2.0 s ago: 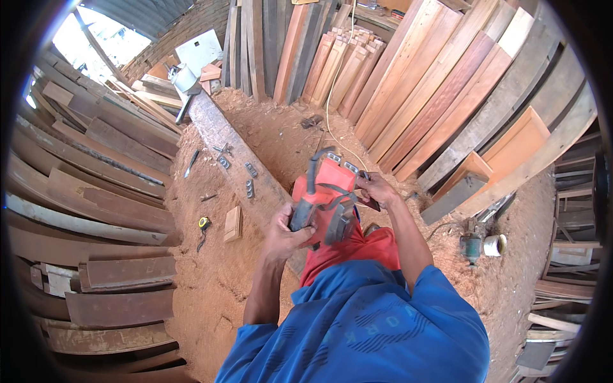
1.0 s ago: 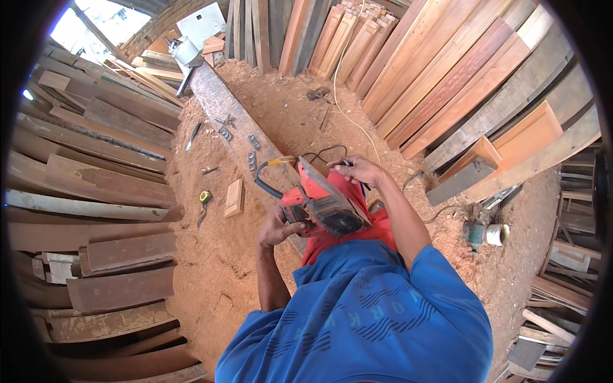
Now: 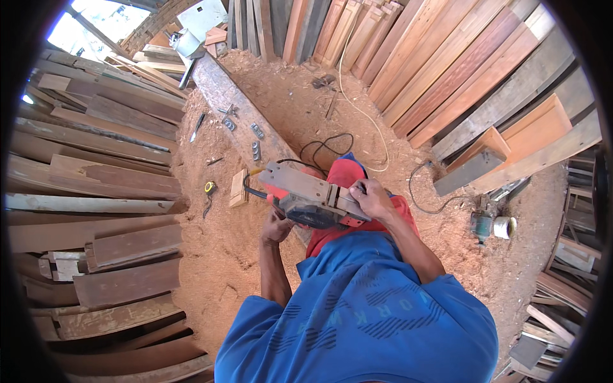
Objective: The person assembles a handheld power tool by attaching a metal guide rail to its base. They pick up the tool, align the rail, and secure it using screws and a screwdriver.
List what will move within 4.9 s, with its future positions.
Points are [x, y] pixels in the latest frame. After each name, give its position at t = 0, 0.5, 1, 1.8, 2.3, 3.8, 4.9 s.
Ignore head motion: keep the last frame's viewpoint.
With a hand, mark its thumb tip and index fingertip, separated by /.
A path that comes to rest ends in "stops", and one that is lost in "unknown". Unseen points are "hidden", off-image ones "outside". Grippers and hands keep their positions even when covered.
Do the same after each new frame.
red electric hand planer: [311, 196] [326, 203] [331, 185] [317, 181] [316, 180] [279, 184] [276, 184]
metal try square with dark handle: hidden hidden hidden [374, 160] [376, 161] [368, 180] [423, 216]
left hand: [295, 218]/[294, 198] [300, 214]/[299, 201] [308, 204]/[309, 191] [285, 187]/[298, 172] [298, 181]/[297, 176] [265, 183]/[255, 176] [229, 174]/[224, 171]
right hand: [351, 188]/[353, 193] [356, 181]/[361, 186] [354, 179]/[358, 180] [345, 187]/[352, 188] [340, 186]/[350, 187] [332, 194]/[337, 196] [390, 209]/[395, 211]

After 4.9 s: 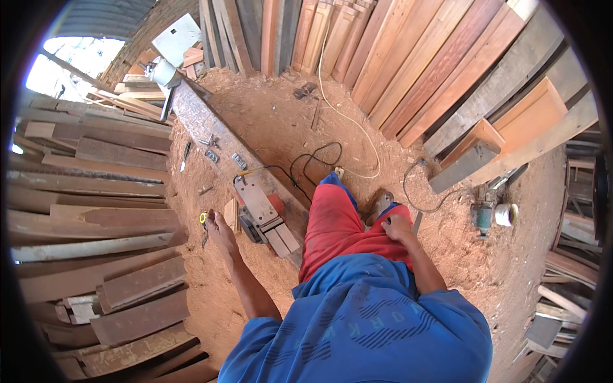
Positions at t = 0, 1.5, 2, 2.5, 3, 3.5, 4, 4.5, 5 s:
metal try square with dark handle: [417, 225] [406, 73] [388, 29] [387, 30] stops
pale yellow extension cord with power strip: [330, 106] [330, 106] [330, 106] [330, 106] [330, 106] [323, 59] [371, 73] [328, 105] [328, 105]
short tan wooden rail with tenon: hidden [340, 37] [340, 37] [340, 37] [340, 37] [340, 37] [341, 41] [327, 38] [327, 38]
left hand: [216, 213]/[211, 209] [344, 63]/[336, 49] [333, 16]/[314, 6] [319, 13]/[303, 4] [334, 4]/outside outside/[334, 0] [350, 19]/[357, 26] [337, 13]/[340, 23] [349, 41]/[348, 46]
right hand: [382, 223]/[388, 223] [417, 56]/[418, 62] [409, 17]/[408, 24] [412, 18]/[409, 27] stops

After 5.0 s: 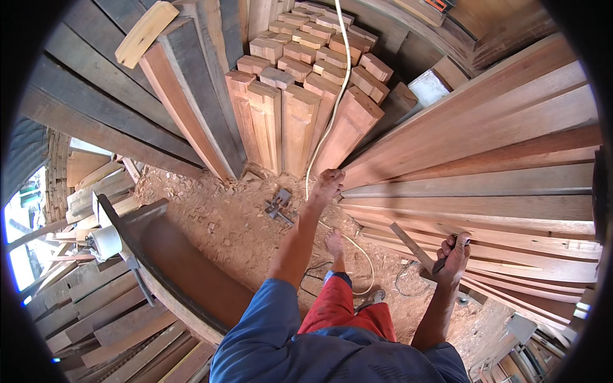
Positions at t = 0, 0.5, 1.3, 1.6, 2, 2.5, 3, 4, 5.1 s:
metal try square with dark handle: [420, 254] [428, 257] [410, 314] [405, 326] [404, 326] [408, 332] [387, 348] [377, 366] outside
left hand: [343, 172]/[341, 174] [326, 260]/[321, 261] [347, 338]/[345, 332] [361, 353]/[357, 345] [359, 358]/[352, 350] outside outside outside/[283, 379] outside
right hand: [469, 234]/[457, 238] [466, 222]/[456, 229] [400, 326]/[405, 319] [397, 322]/[397, 314] [399, 324]/[402, 319] [384, 348]/[389, 340] [361, 361]/[369, 354] [378, 366]/[379, 362] outside

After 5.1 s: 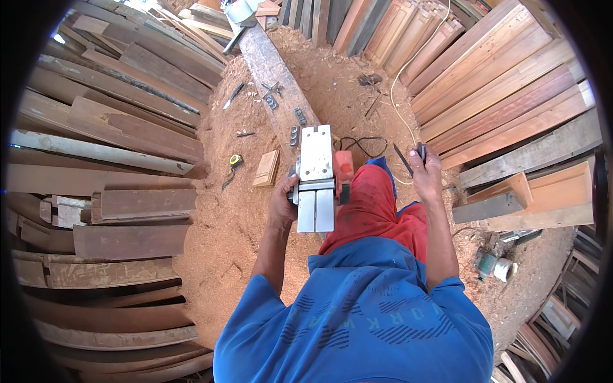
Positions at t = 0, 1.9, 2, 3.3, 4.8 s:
red electric hand planer: [318, 178] [350, 207] [347, 208] [350, 174] [354, 169]
metal try square with dark handle: [406, 165] [405, 183] [403, 183] [401, 221] [414, 232]
left hand: [296, 179]/[306, 166] [287, 221]/[300, 200] [295, 219]/[303, 200] [336, 156]/[319, 133] [338, 159]/[315, 132]
right hand: [411, 151]/[411, 153] [389, 183]/[390, 188] [388, 182]/[389, 188] [391, 198]/[389, 205] [422, 204]/[420, 195]

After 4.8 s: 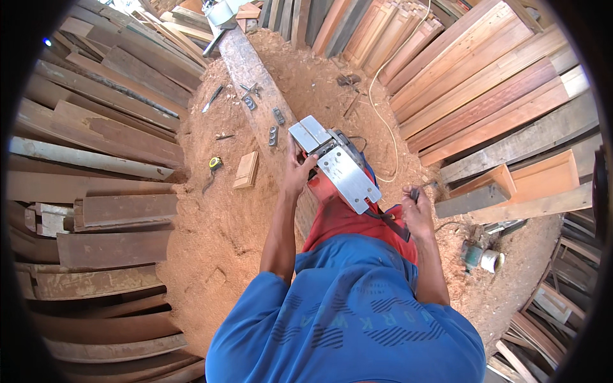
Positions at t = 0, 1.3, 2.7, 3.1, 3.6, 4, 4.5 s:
red electric hand planer: [334, 166] [341, 164] [350, 176] [350, 176] [352, 177] [346, 178] [345, 179]
metal try square with dark handle: [397, 227] [325, 189] [339, 167] [334, 170] [337, 176] [315, 204] [284, 230]
left hand: [318, 157]/[294, 131] [328, 148]/[307, 121] [348, 150]/[321, 123] [348, 150]/[320, 123] [350, 152]/[322, 122] [341, 156]/[314, 127] [340, 154]/[312, 127]
right hand: [405, 199]/[402, 190] [408, 169]/[406, 168] [422, 178]/[417, 179] [419, 179]/[414, 179] [422, 182]/[417, 183] [414, 191]/[411, 189] [414, 186]/[409, 185]

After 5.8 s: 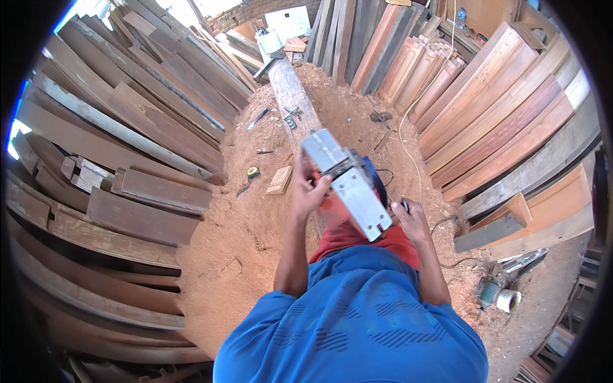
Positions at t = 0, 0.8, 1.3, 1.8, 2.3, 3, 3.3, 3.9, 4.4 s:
red electric hand planer: [345, 184] [300, 216] [299, 213] [300, 213] [297, 215] stops
metal try square with dark handle: [404, 206] [341, 187] [304, 176] stops
narrow metal planer blade: hidden hidden hidden hidden [314, 135] [314, 135] [317, 136] [321, 136] [338, 166]
left hand: [326, 180]/[302, 149] [288, 216]/[262, 193] [289, 211]/[263, 191] [289, 207]/[265, 188] [281, 209]/[266, 183] [281, 213]/[263, 191] stops
right hand: [396, 203]/[398, 213] [355, 177]/[354, 178] [383, 201]/[390, 201] [376, 216]/[384, 218] [332, 186]/[337, 188] [323, 143]/[332, 142] [320, 141]/[330, 136] [323, 142]/[330, 138] [348, 168]/[348, 169]

